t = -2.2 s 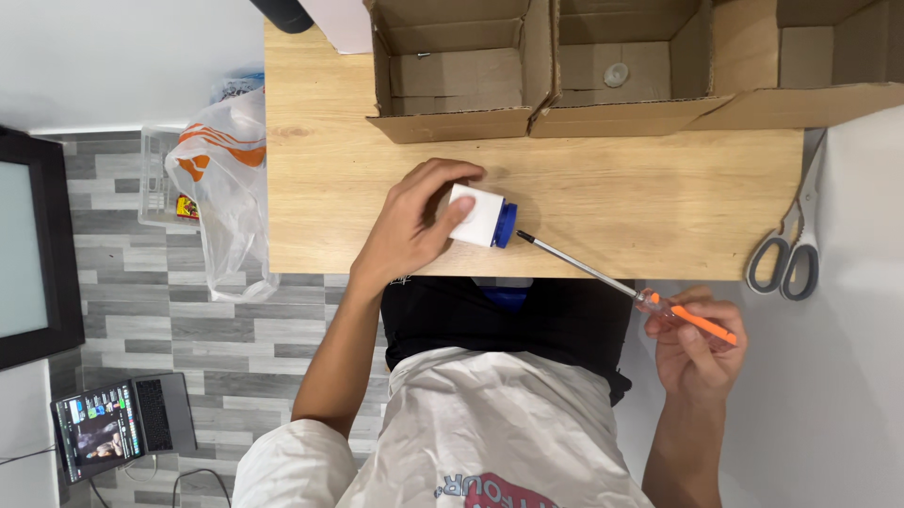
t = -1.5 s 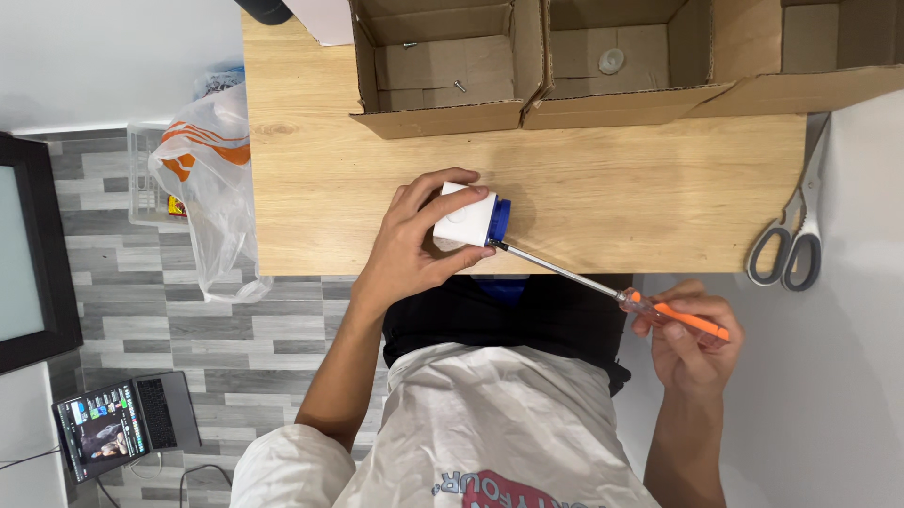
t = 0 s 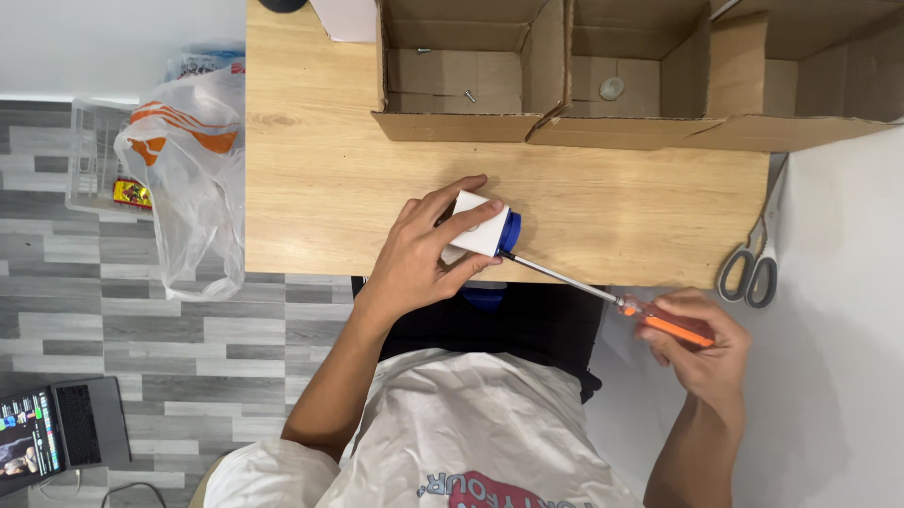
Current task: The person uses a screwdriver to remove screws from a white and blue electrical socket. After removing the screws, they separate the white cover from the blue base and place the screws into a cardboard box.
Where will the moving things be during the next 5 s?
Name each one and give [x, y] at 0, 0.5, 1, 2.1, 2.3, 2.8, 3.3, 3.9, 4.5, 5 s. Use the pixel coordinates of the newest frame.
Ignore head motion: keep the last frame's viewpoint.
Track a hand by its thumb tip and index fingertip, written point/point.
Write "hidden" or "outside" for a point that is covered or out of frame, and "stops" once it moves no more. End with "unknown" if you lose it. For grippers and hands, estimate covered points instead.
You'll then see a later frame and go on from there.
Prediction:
right hand: [647, 334]/[661, 302] [650, 337]/[659, 309] [659, 325]/[654, 305] [647, 332]/[672, 301] [670, 317]/[655, 309] [644, 331]/[670, 304] [647, 336]/[667, 315] [662, 333]/[668, 310] [660, 329]/[659, 311] [668, 330]/[656, 300]

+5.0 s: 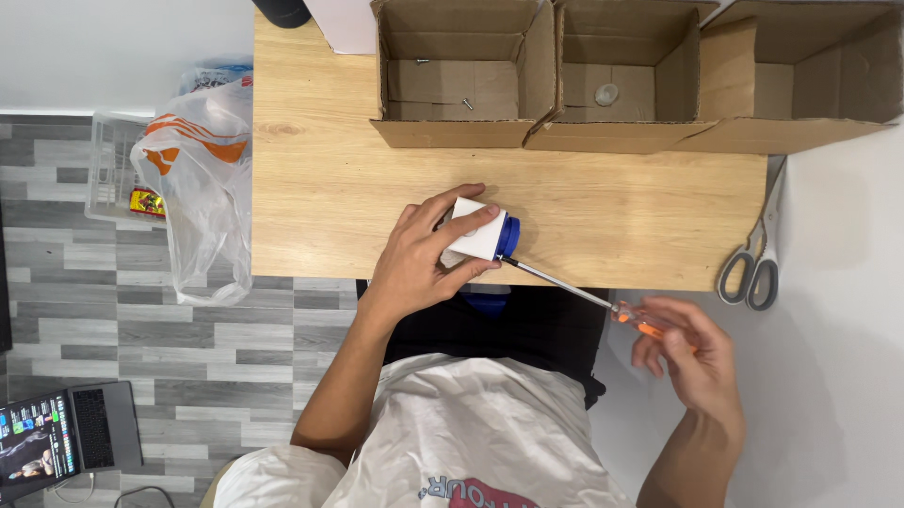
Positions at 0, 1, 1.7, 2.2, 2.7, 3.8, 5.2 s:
left hand: [498, 265]/[493, 212] [498, 265]/[494, 212] [498, 264]/[494, 211] [497, 264]/[493, 211] [496, 264]/[491, 211] [496, 263]/[498, 209] [490, 258]/[497, 259]
right hand: [667, 333]/[655, 303] [656, 339]/[664, 316] [655, 334]/[657, 307] [655, 327]/[652, 303] [650, 342]/[670, 330] [637, 347]/[654, 326] [668, 335]/[667, 310]

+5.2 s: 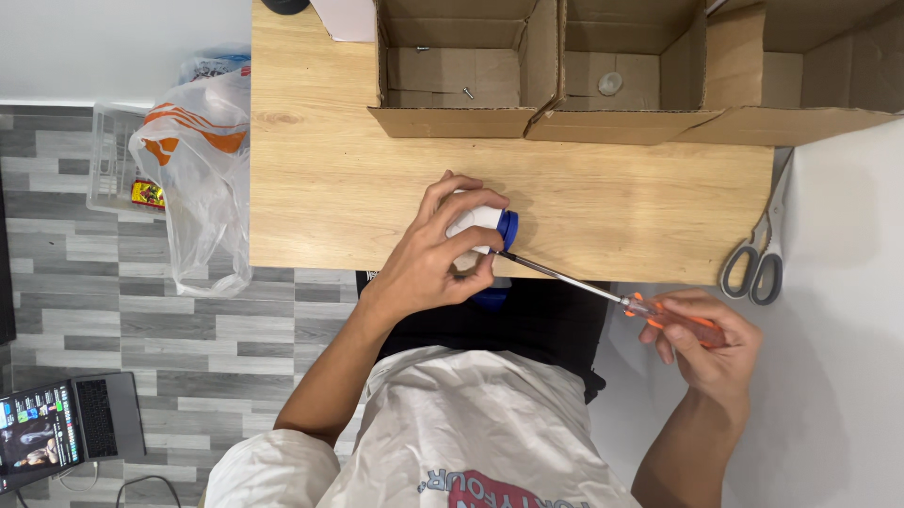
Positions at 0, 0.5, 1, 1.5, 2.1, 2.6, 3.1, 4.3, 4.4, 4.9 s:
orange-handled screwdriver: [613, 298] [613, 301] [616, 307] [617, 299] [624, 303] [641, 299] [629, 298] [631, 288] stops
small silver screw: [494, 251] hidden hidden hidden [502, 258] [514, 248] [440, 92] stops
left hand: [491, 249]/[498, 249] [492, 249]/[499, 255] [493, 251]/[502, 256] [496, 252]/[497, 254] [500, 250]/[495, 253] [511, 248]/[505, 239] [459, 125]/[439, 84] [506, 227]/[515, 198] [511, 252]/[514, 198] [515, 273]/[516, 202]
right hand: [671, 328]/[671, 303] [670, 332]/[668, 307] [671, 338]/[671, 312] [669, 337]/[679, 301] [666, 339]/[693, 322] [686, 337]/[713, 322] [676, 332]/[698, 318] [692, 322]/[696, 305] [691, 321]/[695, 305] [684, 319]/[687, 303]

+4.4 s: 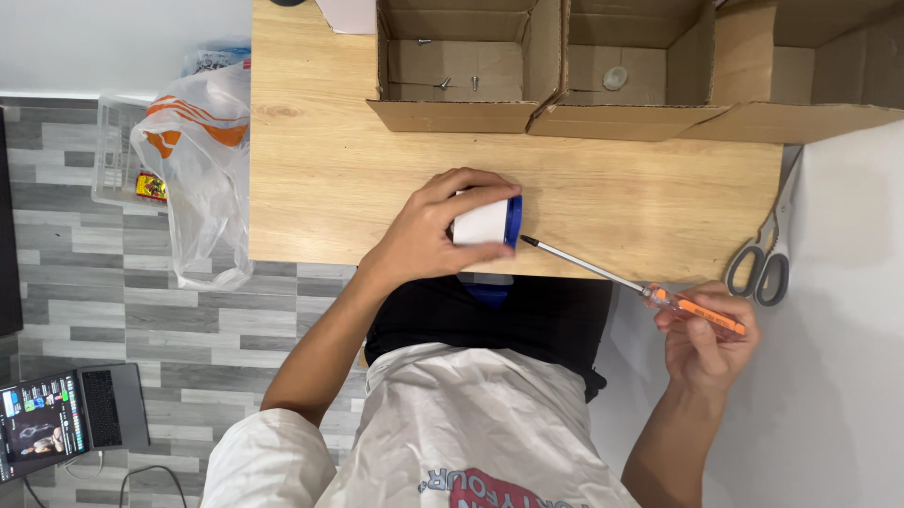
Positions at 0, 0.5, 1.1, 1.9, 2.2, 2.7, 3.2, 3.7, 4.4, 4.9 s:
left hand: [512, 248]/[516, 193] [516, 270]/[518, 196] stops
right hand: [695, 321]/[699, 304] [687, 318]/[691, 302] [690, 313]/[692, 297] [708, 306]/[679, 293] [683, 317]/[682, 294] [675, 313]/[671, 293] [680, 309]/[668, 288] [687, 294]/[671, 281] stops

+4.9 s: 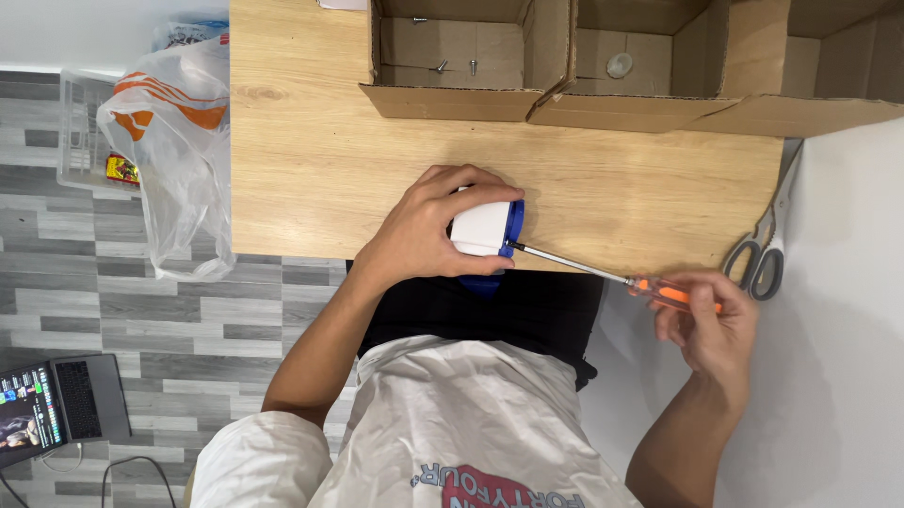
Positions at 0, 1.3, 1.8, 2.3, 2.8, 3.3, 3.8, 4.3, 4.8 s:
right hand: [690, 289]/[676, 277] [700, 295]/[695, 286] [706, 289]/[689, 287] [699, 289]/[683, 279] [699, 302]/[691, 282] [694, 300]/[680, 284] [695, 305]/[670, 287] [685, 309]/[691, 299] [695, 308]/[697, 297]

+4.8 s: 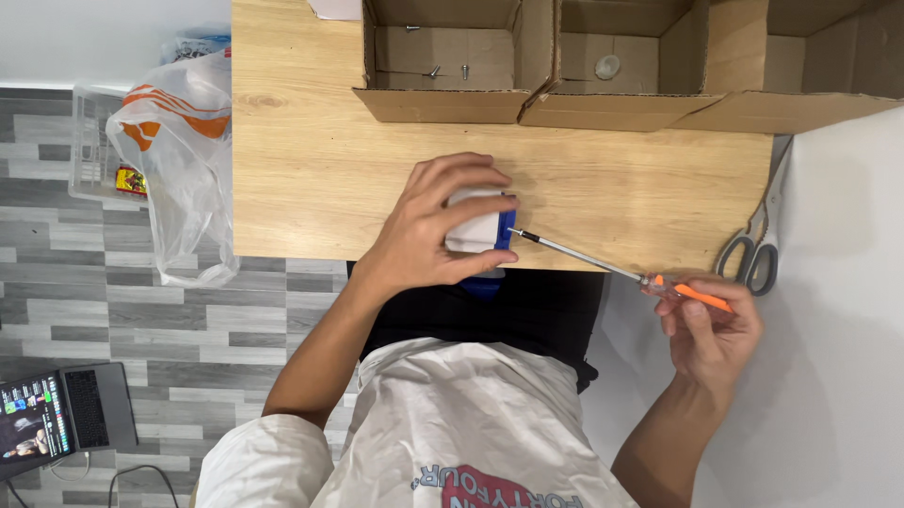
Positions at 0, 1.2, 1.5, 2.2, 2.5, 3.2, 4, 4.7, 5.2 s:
orange-handled screwdriver: [629, 275] [618, 227] [570, 188] [544, 174] stops
white socket cover: [473, 223] [476, 223] [477, 221] [479, 231] [479, 233] [480, 233] [471, 200] [469, 172] [469, 172]
blue socket base: [506, 226] [510, 226] [511, 224] [512, 232] [512, 234] [513, 236] [542, 213] [541, 222] [529, 225]
small silver screw: [514, 231] [450, 110] [432, 75] stops
left hand: [520, 259]/[517, 204] [508, 260]/[490, 185] [495, 269]/[487, 166] [485, 273]/[494, 193] [492, 275]/[494, 196] [489, 274]/[491, 201] [487, 238]/[482, 163] [540, 265]/[530, 223] [534, 259]/[521, 226]
right hand: [690, 303]/[692, 292] [666, 262]/[680, 255] [600, 217]/[627, 199] [576, 211]/[595, 198] [576, 210]/[595, 199] [530, 252]/[564, 209] [526, 251]/[563, 174] [530, 260]/[555, 183] [523, 262]/[539, 193]

